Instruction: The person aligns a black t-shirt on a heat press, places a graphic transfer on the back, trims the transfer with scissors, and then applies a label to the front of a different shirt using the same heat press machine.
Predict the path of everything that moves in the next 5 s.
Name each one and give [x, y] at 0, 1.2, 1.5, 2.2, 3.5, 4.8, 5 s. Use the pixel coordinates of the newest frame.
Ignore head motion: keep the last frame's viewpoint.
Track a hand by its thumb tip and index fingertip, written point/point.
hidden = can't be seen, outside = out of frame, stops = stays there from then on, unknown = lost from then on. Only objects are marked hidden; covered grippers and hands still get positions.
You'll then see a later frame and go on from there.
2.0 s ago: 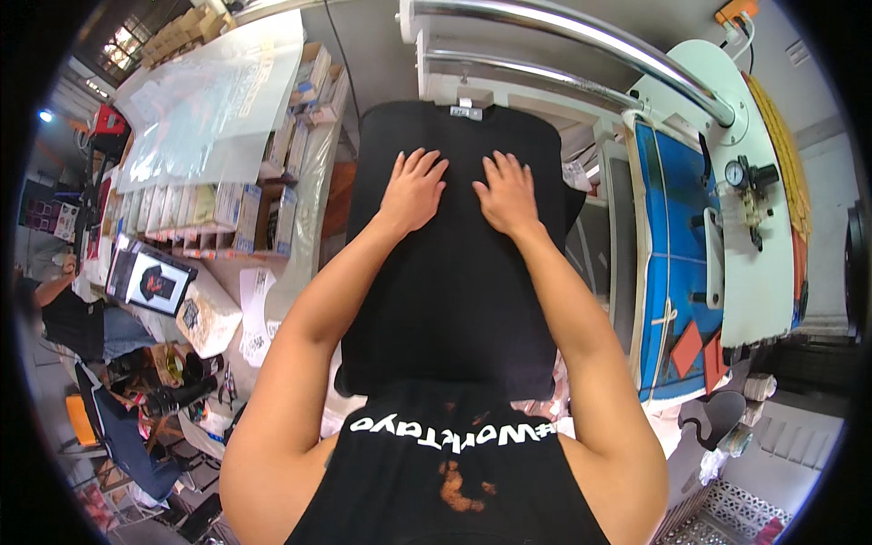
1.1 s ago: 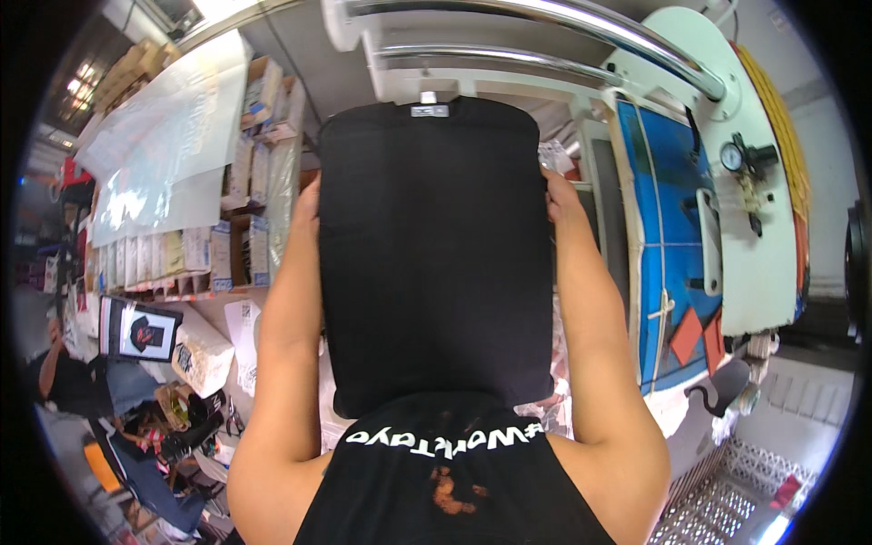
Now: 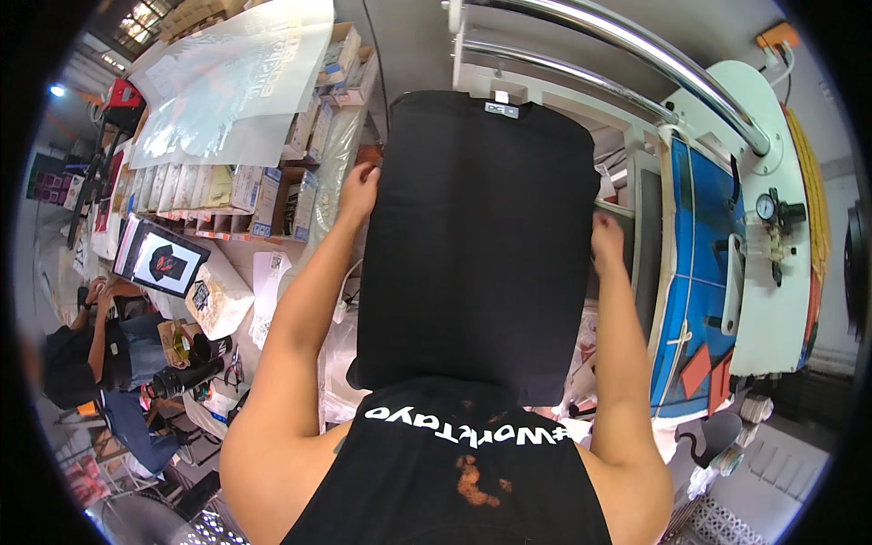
car graphic transfer sheet: [229, 90] [229, 90] [229, 90] [243, 69] [461, 243] [467, 262] [465, 271]
black-handled scissors: hidden [810, 321] hidden hidden [807, 364] [505, 396] [511, 387]
left hand: [377, 171]/[371, 166] [332, 326]/[331, 323] [341, 300]/[340, 302] [157, 65]/[150, 63] [501, 326]/[511, 298] [496, 362]/[504, 360] [497, 369]/[506, 367]
right hand: [593, 218]/[594, 221] [585, 367]/[581, 362] [581, 366]/[575, 361] [577, 425]/[574, 424] [790, 369]/[800, 358] [493, 413]/[499, 397] [499, 402]/[501, 390]

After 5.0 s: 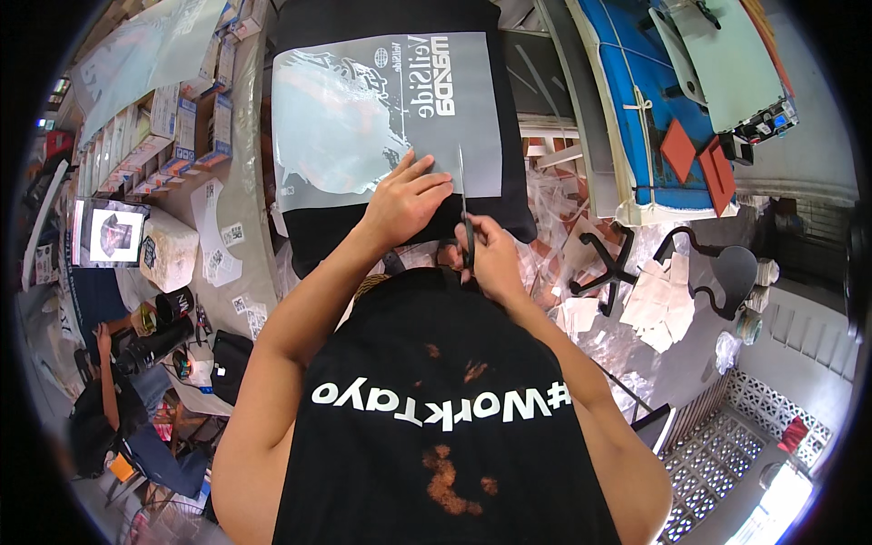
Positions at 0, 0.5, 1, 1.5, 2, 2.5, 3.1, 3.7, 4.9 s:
car graphic transfer sheet: [381, 120] [377, 134] [372, 141] [366, 152] [355, 156] [347, 159] [349, 122] [348, 131] [341, 150]
black-handled scissors: [465, 213] [470, 185] [470, 172] [469, 157] [468, 139] [508, 111] [455, 229] [433, 227] [432, 190]
left hand: [438, 193]/[447, 185] [439, 210]/[448, 200] [445, 227]/[447, 209] [436, 231]/[444, 218] [429, 240]/[437, 225] [362, 194]/[357, 164] [381, 146]/[376, 119] [390, 162]/[382, 135] [405, 211]/[412, 203]
right hand: [455, 230]/[458, 224] [464, 205]/[461, 196] [463, 191]/[460, 184] [463, 170]/[458, 167] [464, 149]/[459, 149] [494, 117]/[502, 117] [455, 257]/[453, 243] [427, 252]/[430, 236] [425, 203]/[426, 200]

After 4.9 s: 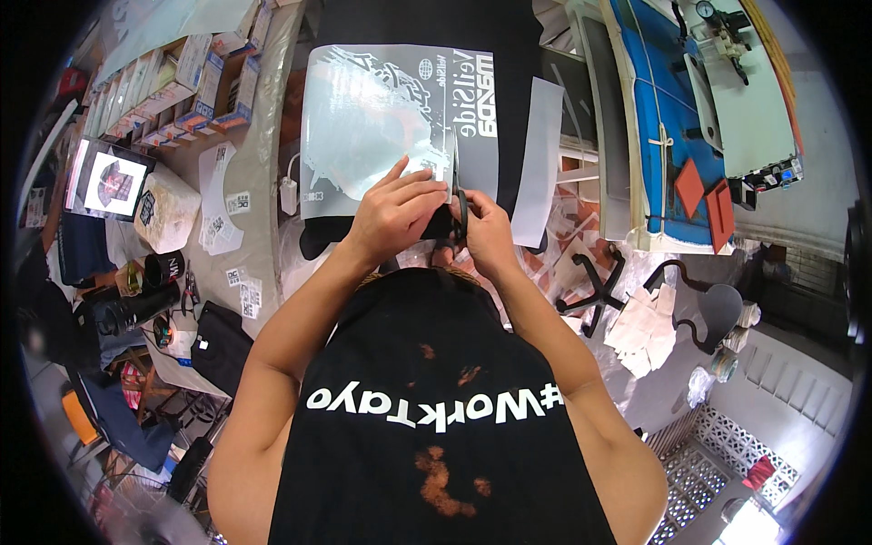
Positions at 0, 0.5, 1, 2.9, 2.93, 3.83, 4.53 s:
car graphic transfer sheet: [395, 129] [391, 132] [392, 142] [261, 310] [263, 316] [240, 319] [240, 319]
black-handled scissors: [458, 188] [463, 192] [460, 181] [439, 104] [443, 99] [468, 243] [462, 234]
Mazda VeilSide logo transfer: hidden hidden hidden [444, 135] [444, 135] [426, 155] [427, 174]
left hand: [432, 204]/[442, 197] [427, 211]/[434, 204] [435, 215]/[441, 209] [233, 405]/[230, 395] [234, 414]/[232, 405] [438, 192]/[439, 157] [428, 192]/[442, 177]
right hand: [450, 200]/[449, 197] [458, 204]/[458, 197] [452, 188]/[452, 183] [459, 126]/[446, 99] [461, 123]/[448, 94] [464, 261]/[461, 242] [451, 253]/[455, 235]

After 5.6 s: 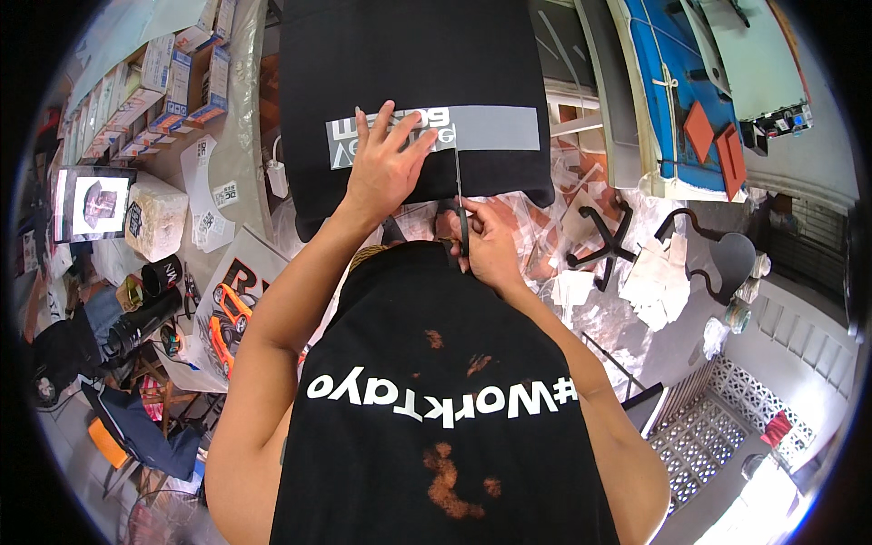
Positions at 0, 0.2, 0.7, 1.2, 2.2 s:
black-handled scissors: [461, 199] [461, 180] [540, 178] [513, 178] hidden
Mazda VeilSide logo transfer: [416, 134] [414, 134] [391, 137] [375, 123] [466, 41]
short blank film offcut: hidden [499, 129] [562, 136] hidden hidden
left hand: [420, 152]/[434, 134] [421, 153]/[436, 134] [425, 168]/[412, 129] [418, 126]/[404, 109] [428, 6]/[421, 6]
right hand: [451, 218]/[454, 200] [452, 201]/[454, 186] [535, 192]/[532, 174] [506, 199]/[507, 180] unknown

